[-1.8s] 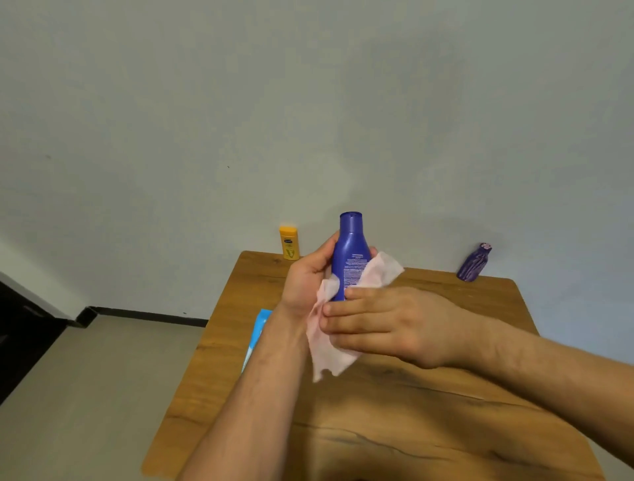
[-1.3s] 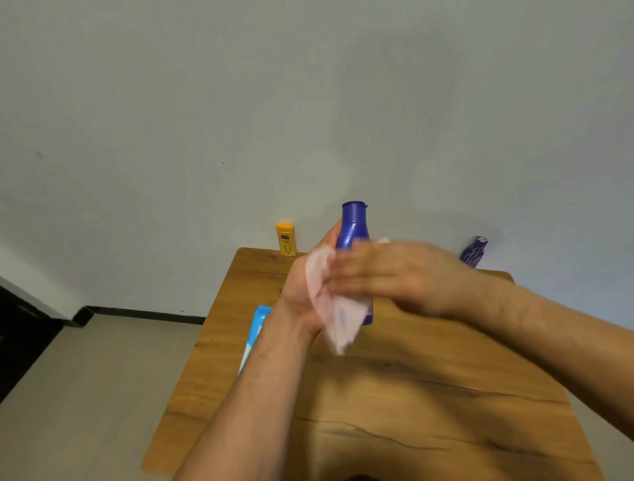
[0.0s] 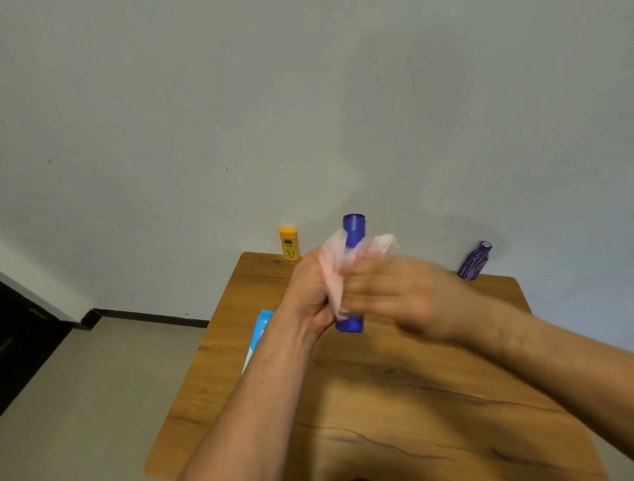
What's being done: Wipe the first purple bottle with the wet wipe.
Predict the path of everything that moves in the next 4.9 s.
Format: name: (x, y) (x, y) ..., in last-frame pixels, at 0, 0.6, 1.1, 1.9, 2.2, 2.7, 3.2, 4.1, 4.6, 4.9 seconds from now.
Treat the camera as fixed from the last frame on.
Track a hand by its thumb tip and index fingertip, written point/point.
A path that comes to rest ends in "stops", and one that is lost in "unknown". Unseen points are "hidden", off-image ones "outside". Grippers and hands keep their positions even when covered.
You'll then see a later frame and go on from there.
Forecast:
purple lotion bottle with white label: (352, 270) (348, 255) (364, 267) (367, 269) (349, 258) (326, 271) (315, 256) (333, 267) (328, 263) (332, 270)
pink-stained wet wipe: (342, 263) (342, 258) (358, 237) (349, 250) (348, 252) (321, 259) (330, 268) (357, 230) (342, 239) (317, 249)
left hand: (357, 250)/(370, 254) (348, 237)/(363, 231) (359, 248)/(383, 245) (361, 244)/(382, 244) (344, 238)/(366, 239) (326, 236)/(341, 242) (323, 255)/(331, 253) (342, 240)/(332, 236) (346, 268)/(343, 245) (340, 267)/(343, 247)
right hand: (358, 291)/(335, 288) (362, 252)/(342, 240) (374, 240)/(355, 224) (368, 253)/(350, 241) (366, 246)/(353, 244) (345, 266)/(323, 258) (348, 276)/(337, 273) (379, 231)/(369, 221) (381, 256)/(355, 243) (348, 265)/(326, 257)

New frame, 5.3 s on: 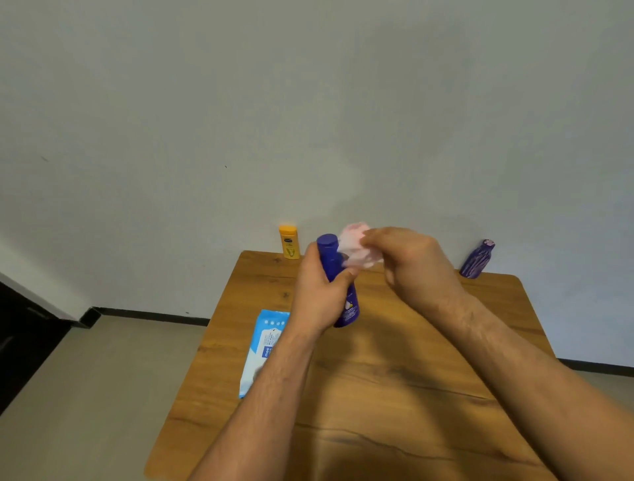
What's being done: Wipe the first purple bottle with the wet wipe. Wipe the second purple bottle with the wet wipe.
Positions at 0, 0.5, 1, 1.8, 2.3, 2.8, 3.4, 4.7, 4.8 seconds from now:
purple lotion bottle with white label: (338, 281) (353, 249) (375, 233) (376, 247) (380, 242) stops
plain purple bottle without label: (477, 260) (477, 260) (477, 260) (477, 260) (477, 260) (477, 260) (467, 259) (376, 323) (376, 321)
pink-stained wet wipe: (358, 245) (407, 251) (406, 257) (397, 280) (420, 277) (480, 270) (489, 270) (389, 303) (390, 286)
left hand: (354, 268)/(341, 246) (357, 245)/(347, 227) (376, 235)/(370, 221) (374, 252)/(368, 241) (386, 250)/(370, 238) (471, 254)/(485, 234) (465, 244)/(459, 234) (396, 269)/(416, 280) (402, 269)/(418, 278)
right hand: (388, 255)/(364, 240) (416, 271)/(412, 257) (417, 259)/(416, 253) (405, 282)/(403, 276) (429, 281)/(428, 274) (485, 278)/(488, 269) (496, 272)/(500, 274) (411, 334)/(386, 318) (419, 310)/(394, 292)

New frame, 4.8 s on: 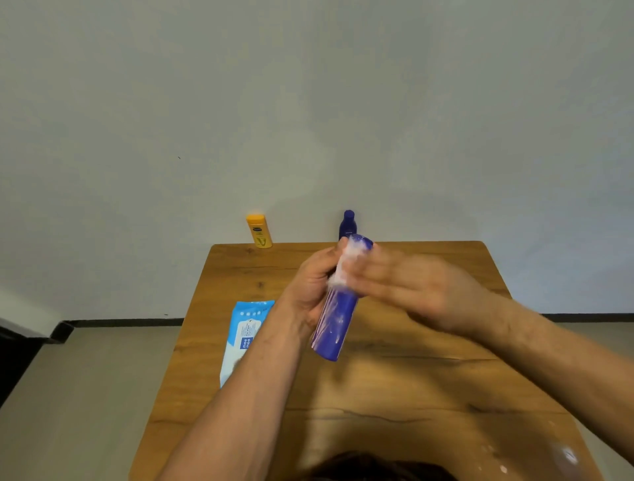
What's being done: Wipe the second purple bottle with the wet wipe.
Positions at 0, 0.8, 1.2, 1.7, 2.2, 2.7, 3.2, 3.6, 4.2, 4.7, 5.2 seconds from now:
plain purple bottle without label: (342, 300) (344, 292) (346, 287) (347, 289) (347, 293) (345, 293) (338, 282) (339, 281) (322, 232) (333, 202) (337, 190)
pink-stained wet wipe: (348, 263) (351, 231) (349, 239) (356, 230) (342, 253) (329, 268) (365, 217) (318, 243) (330, 243) (364, 199) (346, 222)
left hand: (359, 245)/(377, 252) (348, 233)/(366, 238) (348, 228)/(368, 235) (344, 234)/(363, 234) (345, 235)/(360, 236) (344, 237)/(362, 241) (327, 228)/(350, 235) (328, 228)/(345, 233) (326, 232)/(324, 231) (316, 231)/(323, 236) (335, 231)/(348, 227)
right hand: (378, 283)/(352, 268) (374, 259)/(347, 243) (377, 263)/(350, 250) (380, 258)/(352, 245) (363, 281)/(339, 266) (355, 289)/(325, 282) (374, 213)/(373, 188) (340, 264)/(320, 244) (348, 253)/(337, 237) (388, 205)/(383, 181) (353, 235)/(344, 226)

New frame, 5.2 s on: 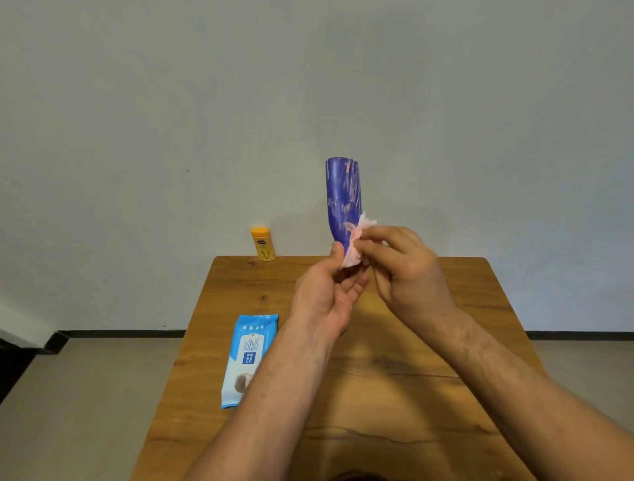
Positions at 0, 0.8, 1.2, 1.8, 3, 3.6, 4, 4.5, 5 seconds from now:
plain purple bottle without label: (345, 206) (346, 198) (347, 200) (354, 210) (359, 208) (366, 202) (367, 210) (366, 210) (369, 199)
pink-stained wet wipe: (357, 240) (333, 240) (348, 233) (353, 232) (373, 207) (362, 217) (381, 188) (369, 191) (348, 212)
left hand: (345, 248)/(357, 244) (352, 245)/(359, 232) (345, 248)/(354, 237) (336, 249)/(334, 236) (340, 248)/(329, 233) (341, 242)/(342, 233) (336, 240)/(349, 245) (336, 243)/(354, 246) (331, 239)/(356, 250)
right hand: (365, 253)/(354, 244) (345, 261)/(338, 248) (360, 247)/(351, 238) (365, 239)/(358, 219) (374, 216)/(367, 201) (365, 233)/(356, 219) (393, 178)/(380, 167) (380, 187)/(367, 179) (359, 230)/(345, 231)

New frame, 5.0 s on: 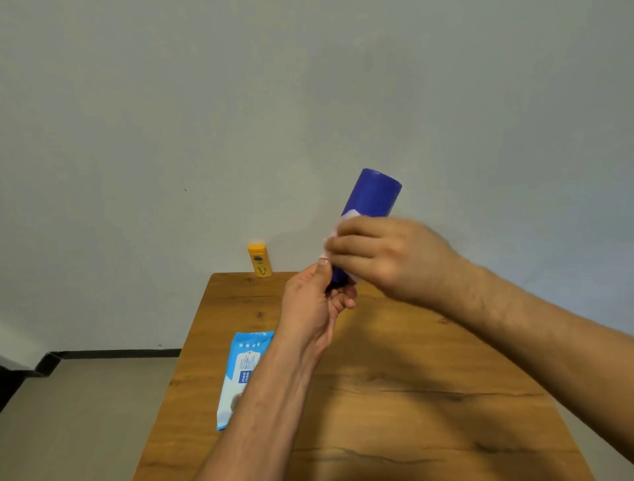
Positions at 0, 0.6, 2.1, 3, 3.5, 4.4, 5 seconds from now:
plain purple bottle without label: (361, 217) (357, 216) (348, 223) (346, 227) (355, 227) (346, 219) (357, 218)
pink-stained wet wipe: (340, 230) (347, 236) (333, 239) (344, 253) (345, 237) (341, 233) (341, 231)
left hand: (324, 257)/(348, 266) (328, 255)/(350, 259) (324, 266)/(316, 251) (331, 270)/(318, 253) (331, 273)/(324, 254) (318, 261)/(317, 245) (331, 268)/(326, 248)
right hand: (350, 248)/(337, 248) (353, 262)/(339, 255) (342, 236)/(338, 228) (346, 253)/(344, 244) (344, 263)/(334, 249) (346, 259)/(330, 242) (347, 258)/(331, 242)

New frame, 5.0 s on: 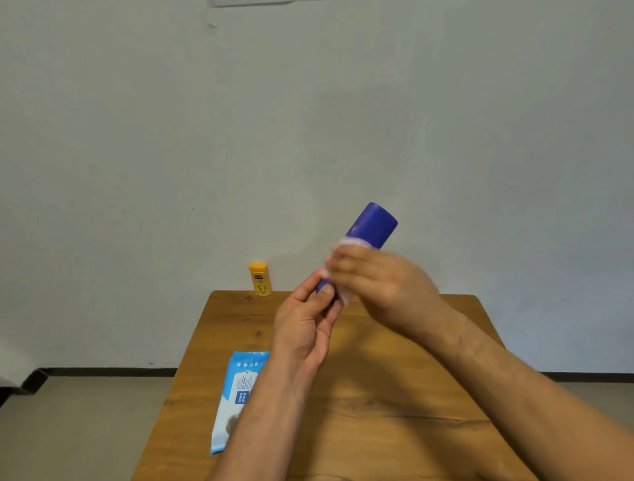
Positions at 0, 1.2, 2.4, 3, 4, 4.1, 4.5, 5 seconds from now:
plain purple bottle without label: (359, 242) (322, 331) (333, 317) (336, 294) (340, 317) (334, 321) (336, 307) (333, 317)
pink-stained wet wipe: (344, 254) (315, 324) (335, 292) (350, 284) (347, 280) (341, 304) (344, 268) (345, 240)
left hand: (333, 288)/(329, 269) (304, 259)/(329, 281) (322, 266)/(339, 262) (352, 295)/(354, 274) (353, 293)/(356, 276) (345, 299)/(351, 278) (346, 287)/(344, 265) (317, 265)/(330, 266)
right hand: (349, 279)/(334, 263) (327, 336)/(302, 336) (340, 304)/(332, 295) (358, 275)/(343, 276) (360, 273)/(342, 272) (344, 301)/(332, 301) (361, 266)/(343, 260) (362, 238)/(344, 232)

